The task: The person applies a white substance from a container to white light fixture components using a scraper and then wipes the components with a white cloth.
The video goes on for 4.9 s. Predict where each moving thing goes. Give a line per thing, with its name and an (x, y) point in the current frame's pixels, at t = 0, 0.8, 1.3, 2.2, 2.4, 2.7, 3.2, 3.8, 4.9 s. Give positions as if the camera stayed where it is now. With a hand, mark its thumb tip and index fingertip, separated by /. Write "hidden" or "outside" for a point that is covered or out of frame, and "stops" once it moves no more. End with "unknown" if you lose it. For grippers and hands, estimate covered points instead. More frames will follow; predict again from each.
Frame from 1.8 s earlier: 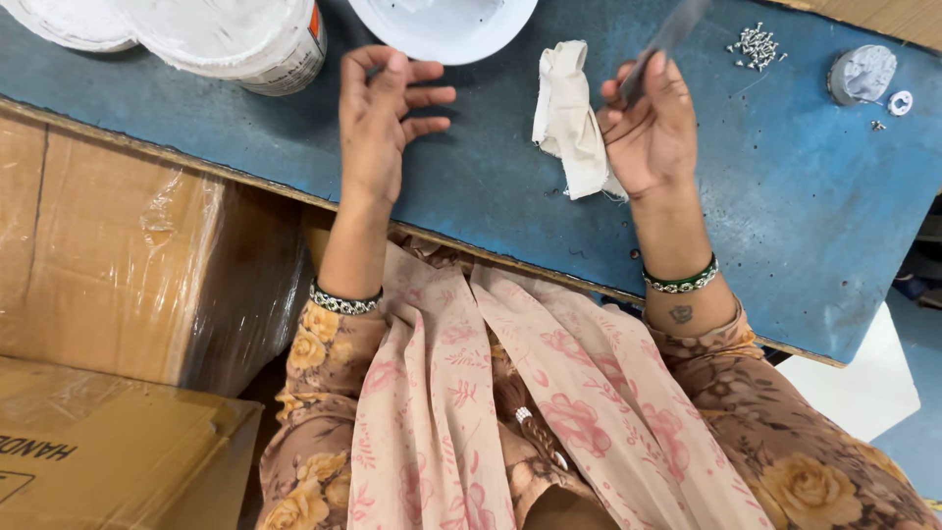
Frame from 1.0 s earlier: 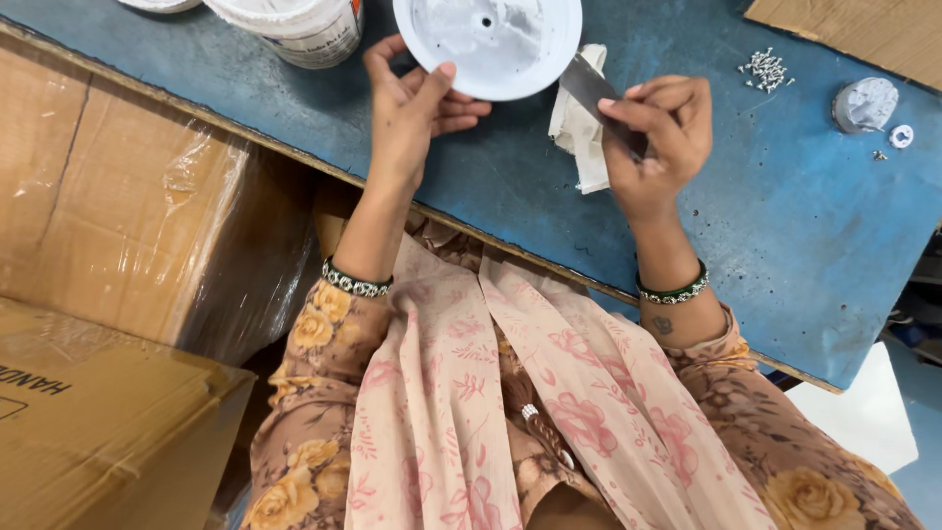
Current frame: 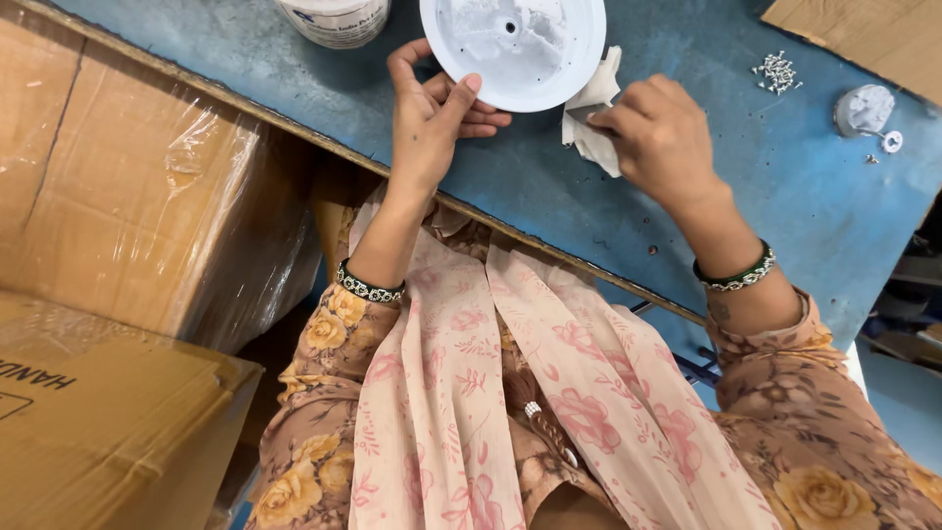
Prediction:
white round light fixture housing: (511, 28) (507, 31) (524, 88) (539, 97) (540, 97) (537, 99) (535, 96) (532, 99) (527, 101)
flat metal scraper: (601, 118) (664, 44) (617, 74) (548, 51) (546, 82) (543, 81) (538, 79) (554, 94) (549, 145)
left hand: (469, 72)/(437, 46) (472, 82)/(439, 58) (452, 92)/(427, 66) (476, 109)/(457, 62) (475, 109)/(456, 63) (475, 109)/(454, 62) (472, 109)/(451, 65) (467, 108)/(445, 65) (463, 106)/(442, 63)
right hand: (607, 129)/(596, 123) (686, 44)/(676, 23) (635, 80)/(627, 62) (563, 65)/(547, 55) (560, 94)/(543, 83) (569, 47)/(552, 39) (554, 85)/(537, 77) (571, 103)/(558, 97) (555, 163)/(543, 148)

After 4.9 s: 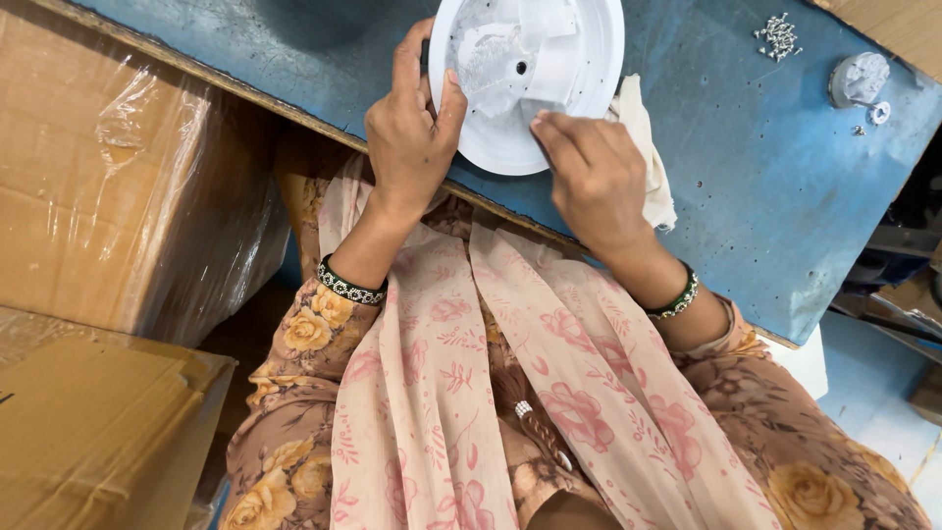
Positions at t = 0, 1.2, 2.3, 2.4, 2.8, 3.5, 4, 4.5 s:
white round light fixture housing: (524, 68) (535, 62) (529, 49) (528, 52) (520, 57) stops
flat metal scraper: (548, 118) (557, 64) (479, 73) (482, 94) (528, 118) (511, 17) (512, 74) (507, 119)
left hand: (451, 72)/(427, 19) (460, 70)/(433, 13) (451, 55)/(430, 10) (449, 54)/(428, 9) (440, 56)/(419, 12) stops
right hand: (553, 138)/(541, 122) (569, 77)/(559, 72) (487, 99)/(474, 82) (490, 118)/(476, 102) (551, 147)/(528, 136) (539, 31)/(514, 27) (534, 87)/(510, 79) (523, 145)/(503, 132)

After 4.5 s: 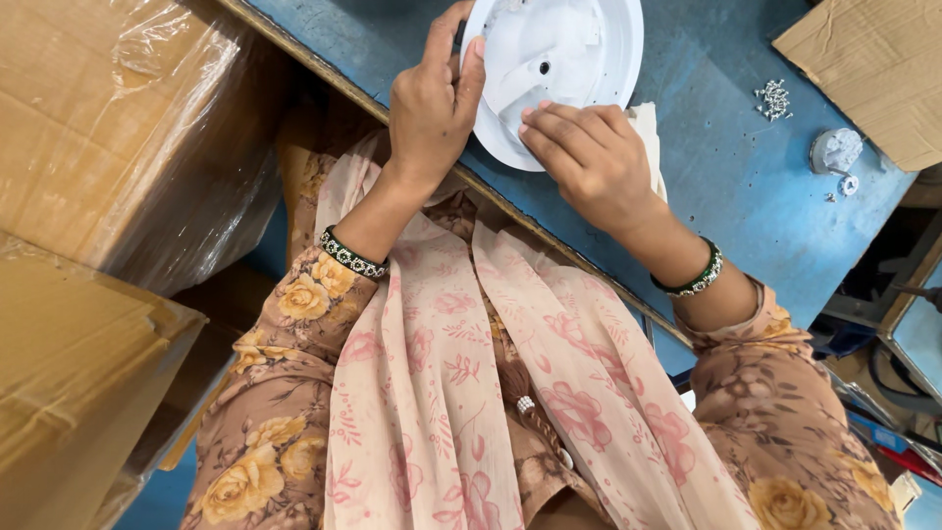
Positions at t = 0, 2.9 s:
white round light fixture housing: (549, 65) (565, 32)
flat metal scraper: (533, 115) (759, 53)
right hand: (544, 143)/(528, 127) (780, 54)/(776, 31)

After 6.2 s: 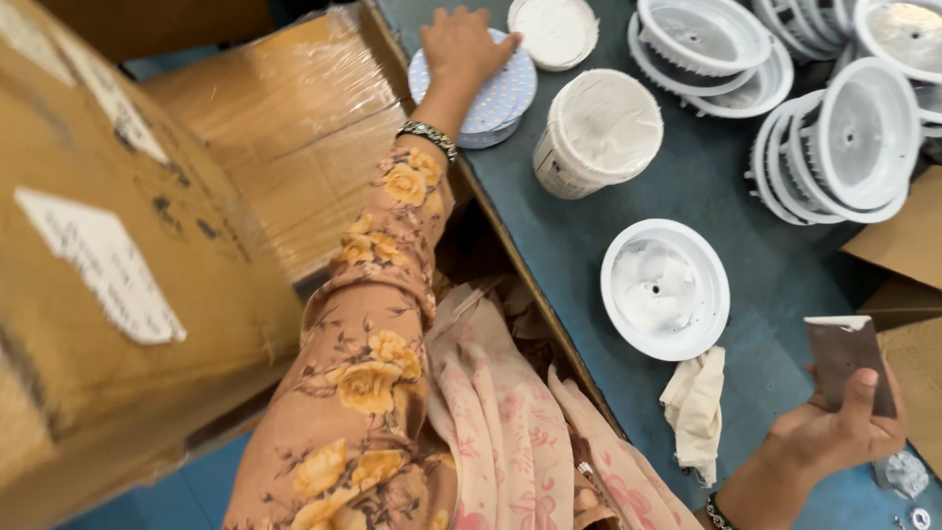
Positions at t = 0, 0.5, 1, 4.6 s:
flat metal scraper: (849, 365) (842, 392) (840, 388) (603, 167)
stack of round LED plates: (473, 88) (483, 103) (495, 120) (492, 182)
right hand: (860, 375)/(865, 356) (856, 406)/(849, 383) (860, 401)/(855, 379) (627, 187)/(631, 177)

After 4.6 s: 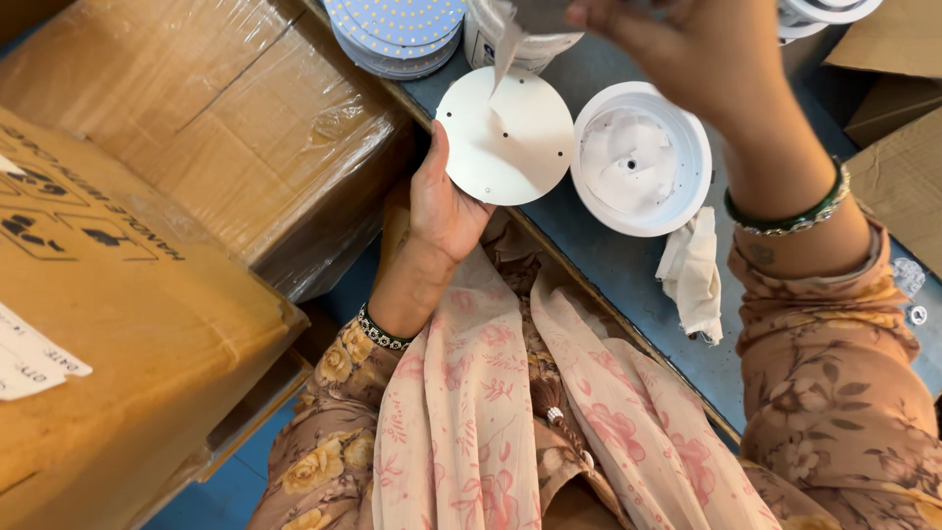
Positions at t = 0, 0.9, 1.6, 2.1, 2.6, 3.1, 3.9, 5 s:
flat metal scraper: (548, 15) (485, 152) (579, 141) (588, 172) (620, 153) (607, 141) (614, 140) (591, 132)
round metal LED plate: (505, 135) (495, 151) (522, 166) (530, 164) (530, 163) (533, 158) (515, 155) (531, 153)
left hand: (432, 124)/(478, 107) (408, 147)/(459, 106) (471, 189)/(488, 126) (494, 212)/(496, 140) (483, 206)/(494, 136) (509, 219)/(508, 144) (477, 201)/(476, 131) (522, 207)/(510, 136)
right hand: (581, 32)/(583, 18) (509, 195)/(483, 170) (593, 155)/(585, 135) (583, 166)/(584, 152) (613, 140)/(616, 125) (599, 129)/(601, 120) (611, 125)/(609, 115) (584, 118)/(585, 105)

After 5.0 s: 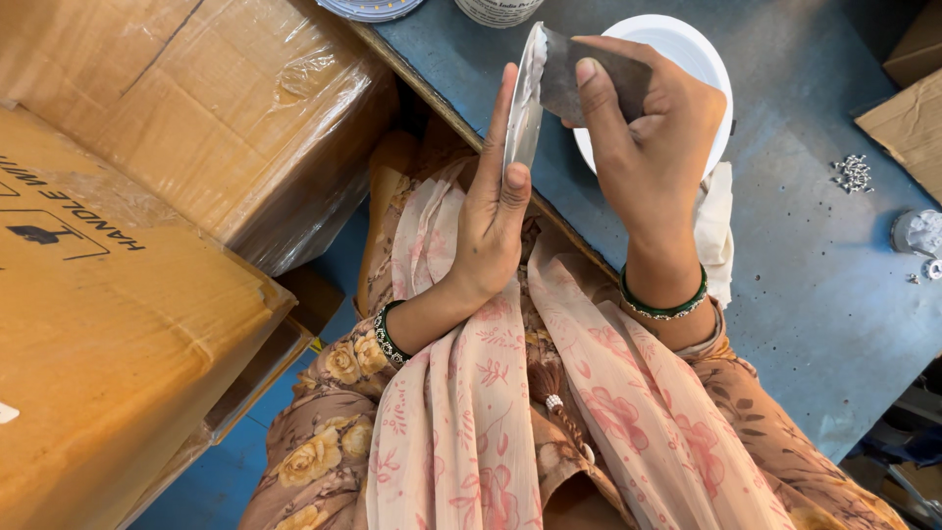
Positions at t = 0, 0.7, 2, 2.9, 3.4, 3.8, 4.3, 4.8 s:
flat metal scraper: (592, 81) (560, 94) (512, 113) (505, 134) (494, 137) (493, 150) (502, 169) (508, 180)
round metal LED plate: (524, 109) (516, 113) (509, 121) (500, 123) (494, 122) (496, 126) (501, 135) (503, 142)
left hand: (515, 173)/(500, 88) (491, 161)/(482, 74) (441, 142)/(463, 69) (434, 133)/(455, 69) (428, 127)/(452, 66) (417, 121)/(467, 68) (402, 112)/(477, 67) (405, 112)/(507, 94)
right hand: (584, 66)/(584, 48) (549, 93)/(551, 70) (541, 142)/(527, 123) (523, 147)/(515, 127) (517, 159)/(505, 138) (525, 173)/(508, 156) (534, 182)/(512, 178) (543, 191)/(522, 193)

